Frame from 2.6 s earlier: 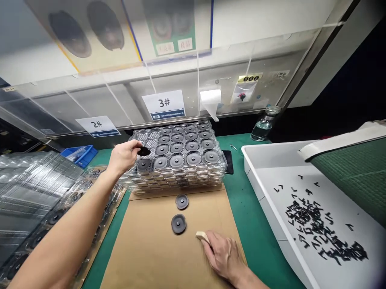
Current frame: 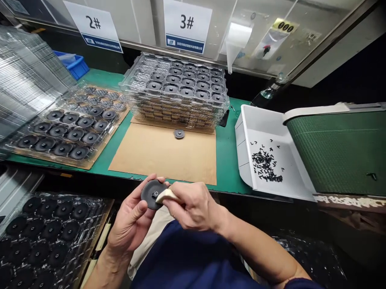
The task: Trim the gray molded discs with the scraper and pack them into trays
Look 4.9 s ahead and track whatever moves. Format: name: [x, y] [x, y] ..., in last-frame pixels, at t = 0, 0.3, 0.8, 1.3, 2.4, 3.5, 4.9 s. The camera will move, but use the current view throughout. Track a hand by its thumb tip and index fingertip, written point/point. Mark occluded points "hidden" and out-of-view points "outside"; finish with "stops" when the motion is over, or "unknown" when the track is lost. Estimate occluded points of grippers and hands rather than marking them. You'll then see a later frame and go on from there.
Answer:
gray molded disc: [154, 194] [157, 197] [162, 196] [162, 194] [162, 184] [168, 193] [162, 188]
cream wedge-shaped scraper: [166, 195] [172, 190] [176, 189] [178, 193] [176, 187] [176, 177] [178, 176]
left hand: [148, 197]/[154, 175] [149, 199]/[156, 178] [154, 184]/[165, 180] [156, 183]/[168, 181] [150, 180]/[157, 171] [160, 182]/[171, 186] [153, 178]/[166, 174]
right hand: [168, 197]/[178, 203] [174, 197]/[184, 202] [178, 195]/[189, 198] [178, 195]/[188, 198] [176, 193]/[187, 199] [177, 185]/[185, 191] [179, 182]/[187, 188]

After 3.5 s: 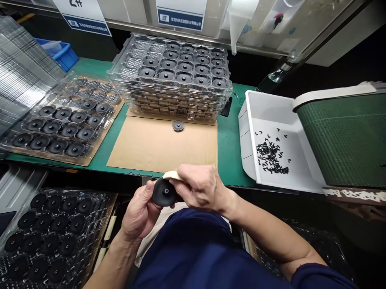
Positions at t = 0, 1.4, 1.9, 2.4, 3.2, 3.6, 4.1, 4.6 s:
gray molded disc: [164, 192] [158, 187] [151, 183] [161, 199] [161, 201] [159, 187] [159, 198] [139, 181]
cream wedge-shaped scraper: [172, 175] [173, 175] [165, 188] [161, 186] [151, 199] [165, 171] [154, 186] [154, 183]
left hand: [153, 181]/[167, 185] [145, 179]/[161, 171] [134, 180]/[147, 168] [154, 181]/[167, 184] [153, 177]/[164, 185] [146, 177]/[161, 175] [148, 180]/[163, 186] [138, 191]/[131, 169]
right hand: [173, 185]/[182, 190] [174, 182]/[183, 188] [170, 191]/[180, 197] [169, 188]/[175, 188] [160, 191]/[160, 188] [165, 180]/[173, 181] [160, 186]/[168, 186] [157, 187]/[171, 192]

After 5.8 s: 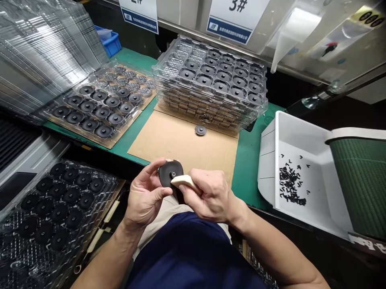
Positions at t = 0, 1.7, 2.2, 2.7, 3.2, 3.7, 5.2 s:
gray molded disc: [200, 130] [200, 130] [201, 138] [203, 149] [205, 167] [190, 177] [175, 186]
cream wedge-shaped scraper: [183, 181] hidden [215, 147] [219, 153] [211, 172] [203, 170] [192, 178]

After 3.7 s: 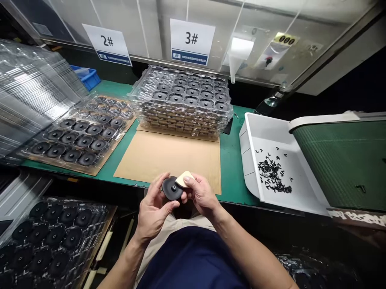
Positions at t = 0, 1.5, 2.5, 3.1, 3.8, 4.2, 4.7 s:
gray molded disc: [173, 188] [157, 199] [154, 207] [161, 204] [162, 198] [158, 192] [153, 187]
cream wedge-shaped scraper: [184, 179] [171, 188] [165, 190] [166, 195] [172, 191] [170, 194] [165, 191]
left hand: [177, 201]/[167, 175] [145, 188]/[160, 183] [142, 192]/[159, 187] [148, 191]/[162, 188] [152, 187]/[165, 187] [150, 183]/[161, 180] [143, 186]/[151, 176]
right hand: [183, 176]/[180, 184] [171, 197]/[181, 204] [169, 196]/[173, 197] [171, 198]/[171, 195] [172, 195]/[177, 196] [173, 193]/[178, 196] [167, 192]/[173, 195]

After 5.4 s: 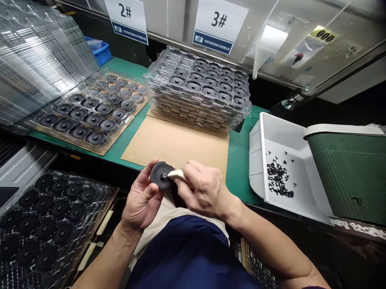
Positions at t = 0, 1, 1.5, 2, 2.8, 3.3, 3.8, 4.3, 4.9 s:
gray molded disc: [163, 176] [169, 179] [172, 187] [177, 196] [177, 197] [176, 186] [174, 183] [173, 179] [168, 175]
cream wedge-shaped scraper: [177, 174] [180, 182] [181, 177] [176, 185] [173, 187] [175, 178] [177, 176] [182, 171] [184, 172]
left hand: [158, 182]/[156, 161] [161, 179]/[166, 164] [163, 177]/[175, 175] [175, 178]/[184, 184] [173, 175]/[180, 182] [169, 172]/[177, 173] [167, 175]/[174, 167] [166, 177]/[168, 164] [162, 175]/[164, 162]
right hand: [176, 183]/[183, 189] [183, 188]/[190, 190] [184, 183]/[186, 181] [178, 192]/[175, 185] [180, 186]/[179, 182] [186, 180]/[186, 176] [188, 174]/[187, 174] [188, 171]/[187, 173] [187, 176]/[188, 177]

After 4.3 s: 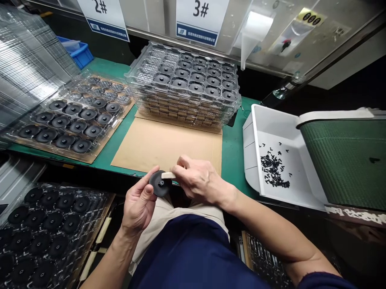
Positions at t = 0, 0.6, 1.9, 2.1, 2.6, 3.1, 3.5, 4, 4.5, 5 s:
gray molded disc: [160, 183] [154, 180] [158, 184] [157, 177] [153, 183] [173, 188] [178, 187] [177, 191] [182, 185] [209, 203]
cream wedge-shaped scraper: [168, 175] [170, 176] [163, 173] [161, 182] [190, 155] stops
left hand: [151, 182]/[155, 168] [146, 181]/[149, 166] [144, 176]/[157, 172] [156, 185]/[147, 166] [140, 186]/[144, 169] [169, 180]/[169, 170] [185, 191]/[178, 171] [175, 180]/[180, 174] [189, 188]/[182, 169] [211, 194]/[207, 193]
right hand: [176, 174]/[176, 175] [176, 178]/[178, 179] [168, 180]/[172, 179] [166, 189]/[173, 192] [197, 160]/[190, 156] [180, 183]/[179, 197] [187, 184]/[179, 197] [183, 188]/[180, 206] [190, 183]/[182, 198] [207, 204]/[206, 203]

